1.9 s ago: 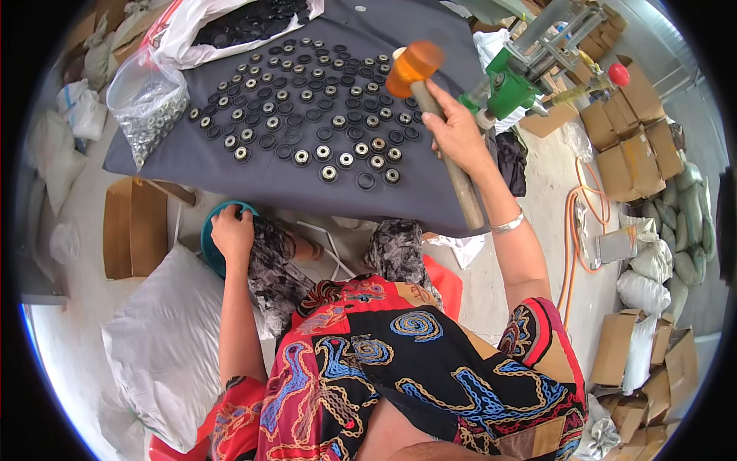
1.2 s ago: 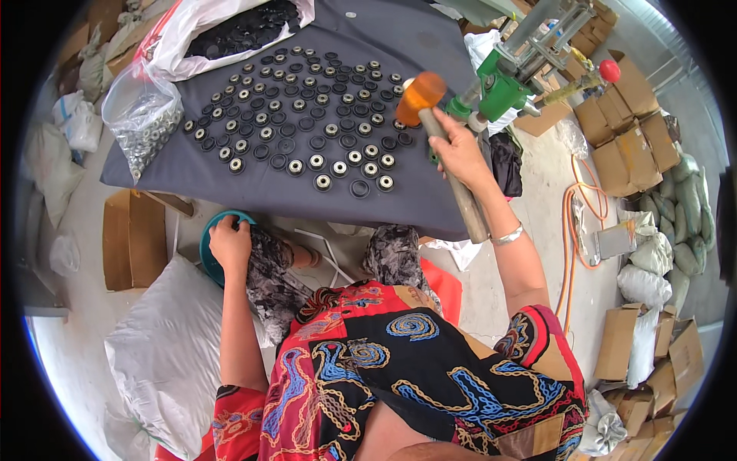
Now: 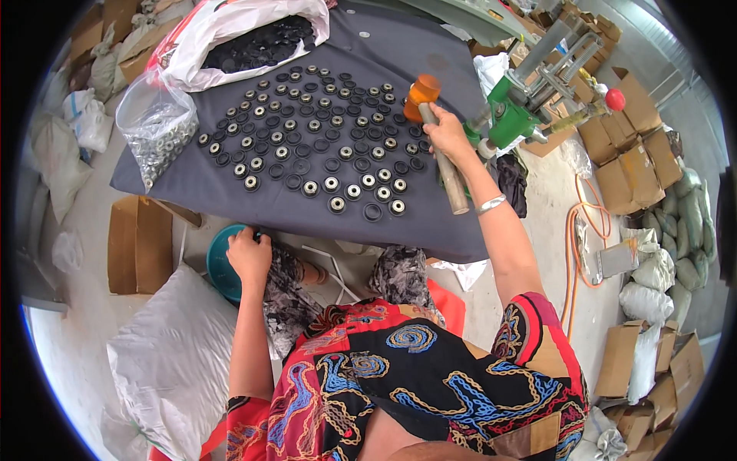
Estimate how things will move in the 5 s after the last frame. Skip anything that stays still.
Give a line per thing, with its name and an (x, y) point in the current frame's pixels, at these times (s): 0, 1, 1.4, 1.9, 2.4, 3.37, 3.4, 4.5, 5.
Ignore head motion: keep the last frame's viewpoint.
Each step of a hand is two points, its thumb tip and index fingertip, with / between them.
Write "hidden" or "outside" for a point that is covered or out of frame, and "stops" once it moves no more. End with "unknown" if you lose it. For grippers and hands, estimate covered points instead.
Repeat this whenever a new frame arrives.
orange-headed mallet with wooden handle: (439, 141) (422, 111) (441, 110) (436, 125) (411, 111) (433, 99) (434, 100) (491, 284) (439, 268)
left hand: (262, 236)/(254, 233) (265, 238)/(259, 238) (267, 237)/(260, 232) (265, 237)/(260, 235) (268, 235)/(263, 235) (277, 232)/(271, 230) (276, 232)/(271, 229) (263, 235)/(259, 232) (263, 247)/(256, 237)
right hand: (426, 128)/(431, 105) (404, 96)/(409, 74) (428, 96)/(433, 75) (423, 111)/(429, 90) (393, 99)/(395, 78) (425, 93)/(437, 70) (425, 93)/(437, 69) (489, 282)/(489, 281) (452, 262)/(443, 262)

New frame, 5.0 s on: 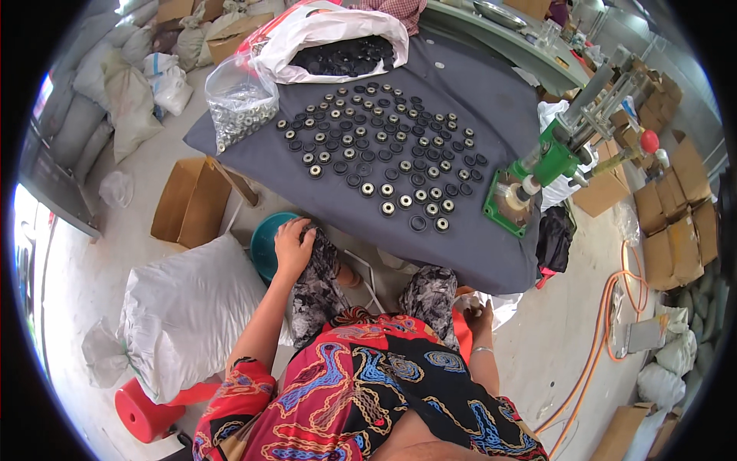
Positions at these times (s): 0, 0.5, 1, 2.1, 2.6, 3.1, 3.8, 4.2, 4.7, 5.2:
black plastic cap: hidden hidden hidden hidden hidden hidden (372, 223) (366, 239) (337, 234) (332, 234)
left hand: (312, 232)/(308, 222) (317, 231)/(313, 221) (337, 236)/(331, 224) (339, 243)/(331, 229) (335, 243)/(328, 229) (333, 241)/(327, 228) (364, 225)/(370, 212) (357, 236)/(368, 229) (343, 235)/(347, 225) (337, 234)/(337, 222)
right hand: (485, 302)/(477, 299) (471, 307)/(466, 316) (420, 168)/(413, 159) (360, 50)/(357, 54) (323, 61)/(324, 52) (330, 82)/(327, 78) (377, 230)/(374, 218) (477, 231)/(479, 226) (481, 256)/(488, 243) (477, 247)/(486, 228)

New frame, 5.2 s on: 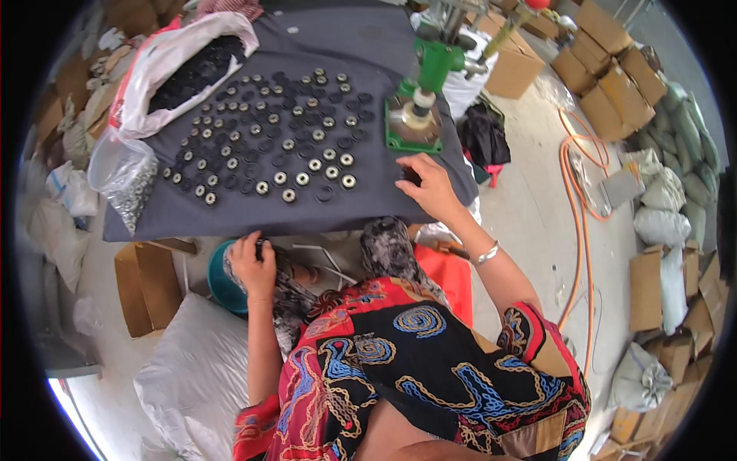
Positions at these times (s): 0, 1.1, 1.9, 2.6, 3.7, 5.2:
black plastic cap: (411, 175) (365, 172) (329, 193) (355, 180) stops
black plastic cap: hidden hidden hidden (378, 185) (360, 156) (368, 155)
right hand: (400, 185)/(400, 163) (366, 185)/(356, 165) (331, 210)/(328, 188) (372, 199)/(372, 176) (364, 165)/(352, 149) (360, 139)/(356, 126)

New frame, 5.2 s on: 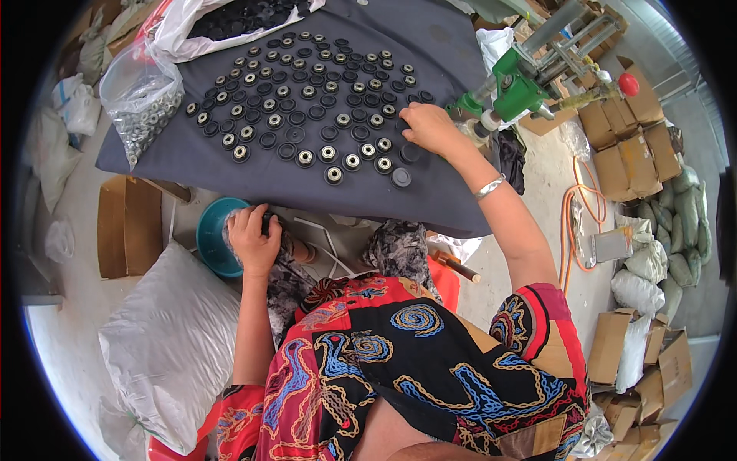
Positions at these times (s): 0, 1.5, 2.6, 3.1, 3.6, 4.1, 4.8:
black plastic cap: (403, 123) (387, 141) stops
black plastic cap: hidden (426, 132) (412, 112) (412, 114) (412, 114) (412, 114) hidden
right hand: (407, 134)/(406, 120) (418, 140)/(423, 124) (411, 123)/(412, 104) (428, 114)/(428, 107) (426, 116)/(427, 102) (427, 136)/(430, 122) (396, 115)/(389, 102)

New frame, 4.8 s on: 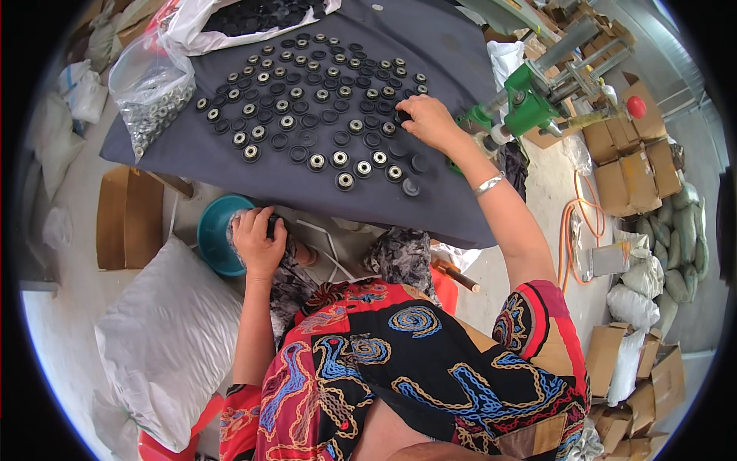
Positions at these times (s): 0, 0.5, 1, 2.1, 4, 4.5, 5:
black plastic cap: hidden hidden hidden (381, 154) (341, 126) (373, 148) (373, 148)
right hand: (407, 123)/(400, 110) (390, 127)/(390, 115) (364, 144)/(369, 131) (387, 163)/(381, 150) (351, 142)/(342, 132) (399, 173)/(389, 155) (398, 176)/(392, 160)

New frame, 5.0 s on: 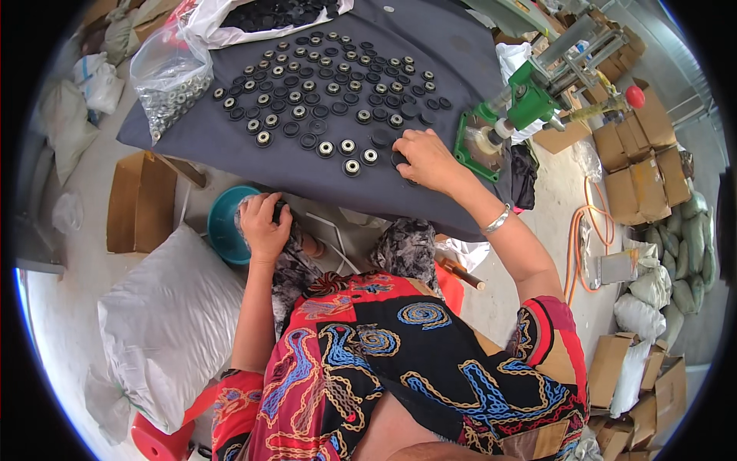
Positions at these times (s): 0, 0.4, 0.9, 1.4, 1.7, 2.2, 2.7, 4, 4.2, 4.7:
black plastic cap: (279, 211) (280, 206) (337, 210) (387, 151) (373, 151) (376, 158) (376, 159) (376, 159) (376, 159) hidden
black plastic cap: hidden hidden hidden hidden hidden hidden hidden (450, 99) (389, 128) (354, 165)
left hand: (283, 206)/(278, 195) (286, 203)/(282, 191) (331, 203)/(336, 201) (280, 195)/(270, 184) (279, 201)/(269, 191) stops
right hand: (405, 166)/(399, 152) (394, 170)/(393, 147) (341, 226)/(338, 195) (387, 167)/(384, 144) (377, 162)/(371, 143) (378, 160)/(377, 145) (448, 107)/(437, 97) (451, 105)/(453, 96) (389, 142)/(383, 122) (356, 177)/(356, 163)

